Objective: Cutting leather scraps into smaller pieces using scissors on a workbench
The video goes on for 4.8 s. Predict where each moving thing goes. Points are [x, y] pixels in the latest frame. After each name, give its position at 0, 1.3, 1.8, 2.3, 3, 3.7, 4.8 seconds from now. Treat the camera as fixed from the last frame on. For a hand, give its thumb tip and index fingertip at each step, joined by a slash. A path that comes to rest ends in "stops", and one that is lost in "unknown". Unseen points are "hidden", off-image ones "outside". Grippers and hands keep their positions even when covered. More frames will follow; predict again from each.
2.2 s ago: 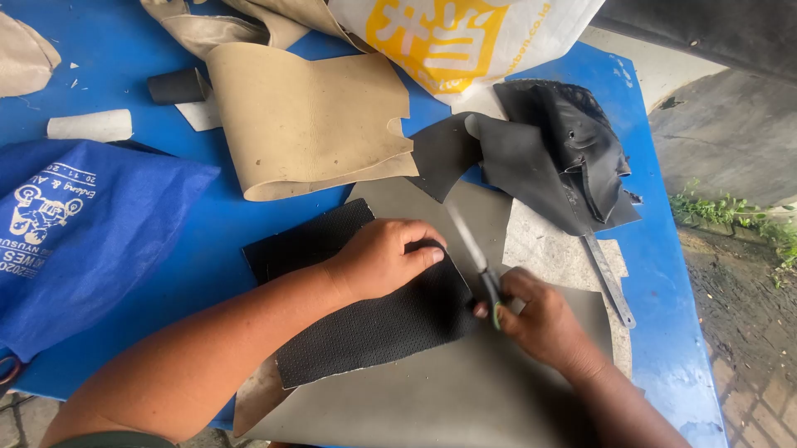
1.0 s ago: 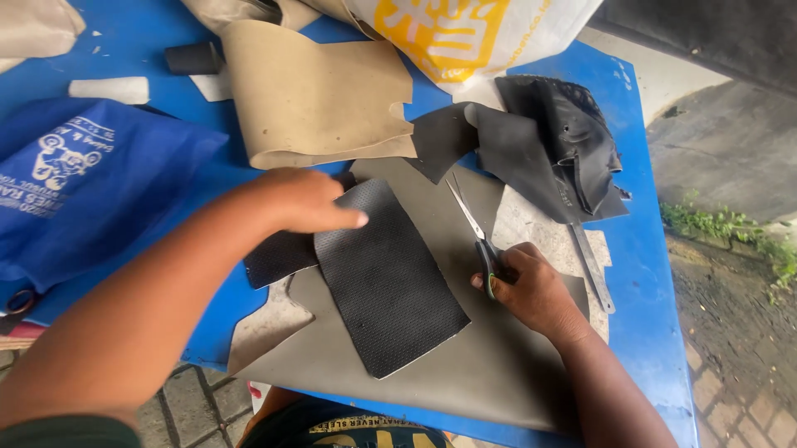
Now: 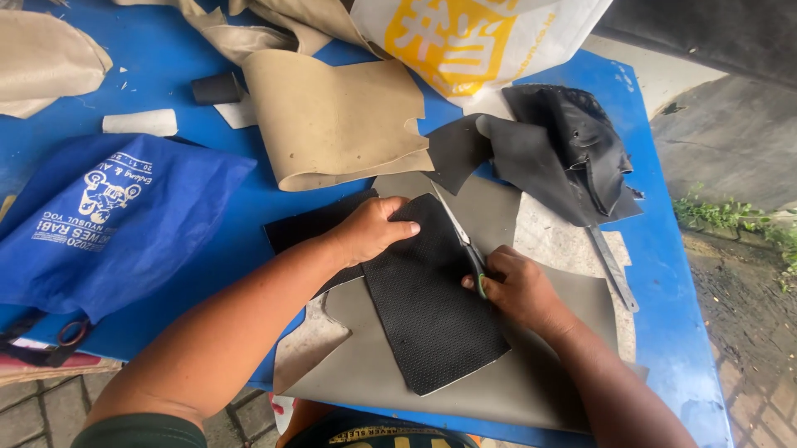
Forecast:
scissors with black and green handles: [468, 246] [474, 246] [472, 247] [473, 245] [470, 244] [483, 258] [486, 255]
black perforated leather piece: [432, 296] [431, 299] [433, 302] [432, 303] [432, 301] [432, 277] [425, 266]
left hand: [418, 226]/[426, 209] [424, 214]/[432, 213] [423, 218]/[430, 217] [424, 220]/[430, 221] [423, 214]/[427, 218] [410, 216]/[412, 201] [404, 207]/[404, 190]
right hand: [469, 281]/[489, 279] [473, 287]/[497, 283] [471, 290]/[496, 283] [472, 286]/[498, 280] [472, 281]/[496, 279] [488, 297]/[508, 287] [490, 295]/[512, 289]

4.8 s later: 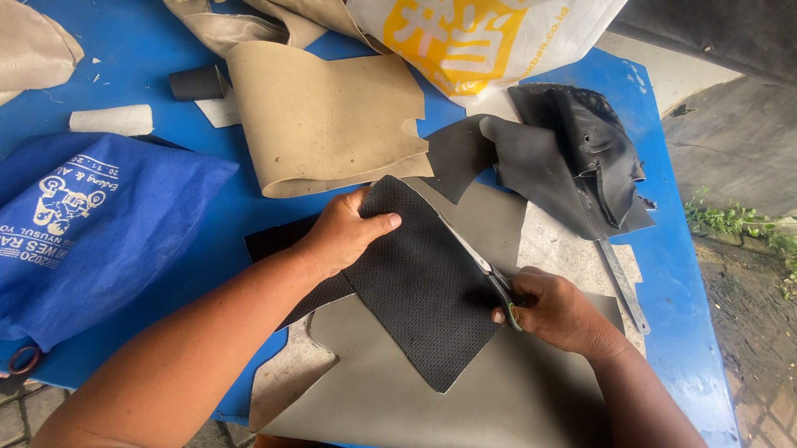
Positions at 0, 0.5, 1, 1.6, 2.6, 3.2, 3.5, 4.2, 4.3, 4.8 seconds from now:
scissors with black and green handles: [488, 270] [486, 270] [495, 260] [493, 267] [508, 269] [507, 295] [521, 254] [591, 237] [599, 229] [522, 244]
black perforated leather piece: [422, 284] [414, 276] [396, 303] [387, 266] [381, 260] [379, 264] [402, 261] [505, 239] [501, 241] [452, 260]
black textured leather rectangle: [294, 253] [294, 253] [294, 253] [294, 253] [294, 253] [294, 253] [294, 253] [321, 264] [329, 269] [322, 277]
left hand: [401, 218]/[400, 199] [391, 207]/[389, 186] [428, 289]/[451, 239] [401, 216]/[371, 231] [389, 203]/[391, 205] [381, 227]/[359, 166] [387, 248]/[421, 181] [383, 263]/[376, 223] [399, 278]/[401, 239] [437, 256]/[434, 233]
right hand: [493, 314]/[516, 307] [503, 311]/[520, 309] [497, 307]/[514, 301] [497, 315]/[518, 303] [511, 310]/[527, 311] [520, 343]/[554, 328] [500, 310]/[508, 283] [546, 260]/[570, 254] [544, 261]/[567, 252] [500, 278]/[511, 272]

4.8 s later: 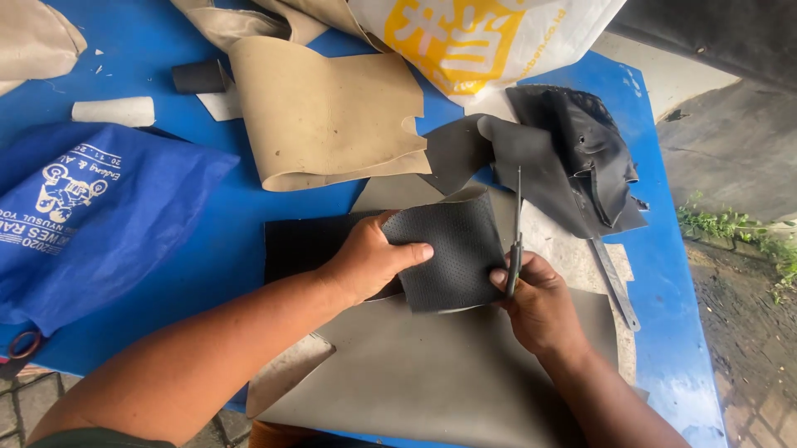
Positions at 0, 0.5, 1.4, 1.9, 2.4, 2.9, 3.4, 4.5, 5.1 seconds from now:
scissors with black and green handles: [517, 240] [519, 244] [507, 265] [477, 297] [471, 289] [468, 288] [465, 286] [458, 290] [459, 291]
black perforated leather piece: [448, 255] [446, 265] [395, 263] [392, 262] [398, 267] [402, 283] [405, 292] [403, 308] [405, 322]
left hand: [433, 250]/[431, 227] [420, 266]/[406, 247] [401, 228]/[407, 214] [393, 228]/[406, 213] [398, 233]/[409, 222] [411, 247]/[423, 236] [419, 251]/[427, 248] [423, 267]/[429, 265] [428, 280]/[436, 276]
right hand: [495, 274]/[505, 268] [495, 277]/[500, 273] [496, 319]/[505, 301] [492, 354]/[514, 337] [480, 341]/[513, 329] [476, 338]/[509, 327] [468, 336]/[504, 327] [462, 339]/[497, 330] [465, 341]/[494, 332]

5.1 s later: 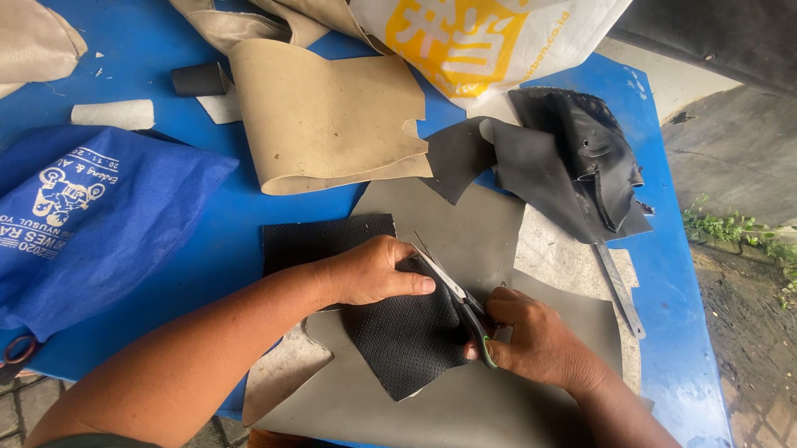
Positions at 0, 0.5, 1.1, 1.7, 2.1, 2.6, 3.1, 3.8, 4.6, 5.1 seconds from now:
scissors with black and green handles: [462, 296] [493, 260] [513, 252] [488, 277] [485, 281] [485, 291] [485, 295] [474, 295] stops
black perforated leather piece: [406, 329] [385, 300] [446, 313] [423, 335] [393, 270] [395, 283] [388, 278] [389, 289] [407, 304] [408, 313]
left hand: [430, 286]/[438, 281] [377, 260]/[400, 229] [434, 272]/[428, 279] [456, 296]/[435, 300] [406, 231]/[397, 242] [403, 269]/[409, 258] [398, 253]/[400, 249] [413, 250]/[394, 261] [429, 250]/[405, 268] [435, 269]/[416, 286]
right hand: [467, 348]/[497, 339] [485, 308]/[510, 313] [494, 305]/[494, 293] [472, 321]/[476, 308] [491, 334]/[523, 322] [493, 341]/[526, 323] [494, 346]/[521, 329] [481, 341]/[520, 331] [474, 339]/[509, 333] [474, 345]/[506, 337]

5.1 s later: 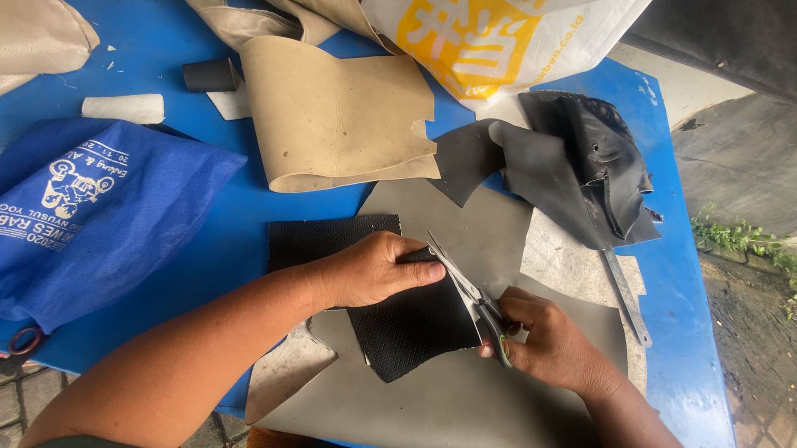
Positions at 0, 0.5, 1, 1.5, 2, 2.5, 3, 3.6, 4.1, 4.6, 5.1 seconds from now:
scissors with black and green handles: [476, 296] [473, 299] [483, 298] [485, 294] [514, 261] [500, 267] [497, 268] [492, 279] [489, 291] [486, 294] [477, 295]
black perforated leather piece: [413, 315] [412, 324] [412, 306] [403, 288] [438, 246] [409, 306] [417, 328] [410, 308] [403, 280] [406, 282] [409, 300]
black textured leather rectangle: [324, 250] [324, 250] [324, 250] [324, 250] [324, 250] [324, 250] [313, 278] [316, 308] stops
left hand: [442, 271]/[422, 288] [445, 281]/[454, 285] [433, 259]/[417, 276] [423, 238]/[384, 252] [411, 278]/[431, 274] [412, 264]/[417, 239] [418, 274]/[420, 255] [414, 279]/[421, 258] [406, 249]/[411, 225] [405, 251]/[415, 235] [421, 257]/[429, 249]
right hand: [478, 350]/[510, 342] [480, 349]/[511, 343] [490, 352]/[521, 342] [499, 339]/[515, 345] [499, 304]/[516, 313] [494, 314]/[500, 311] [493, 314]/[494, 306] [489, 331]/[511, 317] [498, 342]/[524, 328] [497, 340]/[533, 328] [485, 344]/[514, 333]

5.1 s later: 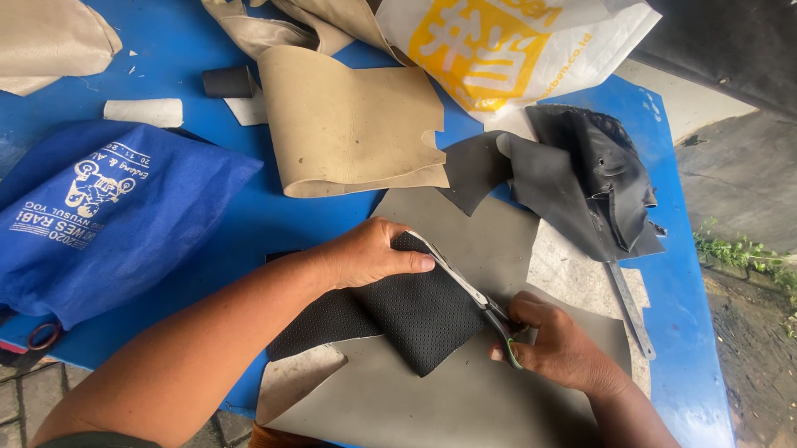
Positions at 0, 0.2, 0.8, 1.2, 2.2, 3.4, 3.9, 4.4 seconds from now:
black perforated leather piece: [418, 305] [420, 312] [424, 322] [428, 327] [425, 330] [427, 330] [426, 319] [423, 303]
left hand: [431, 264]/[438, 255] [433, 268]/[439, 262] [435, 271]/[443, 277] [436, 273]/[422, 281] [436, 271]/[433, 277] [438, 271]/[439, 275] [431, 279]/[436, 266] [424, 264]/[429, 252]
right hand: [491, 351]/[519, 341] [488, 346]/[524, 339] [486, 345]/[524, 337] [484, 349]/[521, 339] [478, 351]/[510, 339] [479, 340]/[514, 336] [489, 352]/[518, 339] [503, 348]/[526, 335]

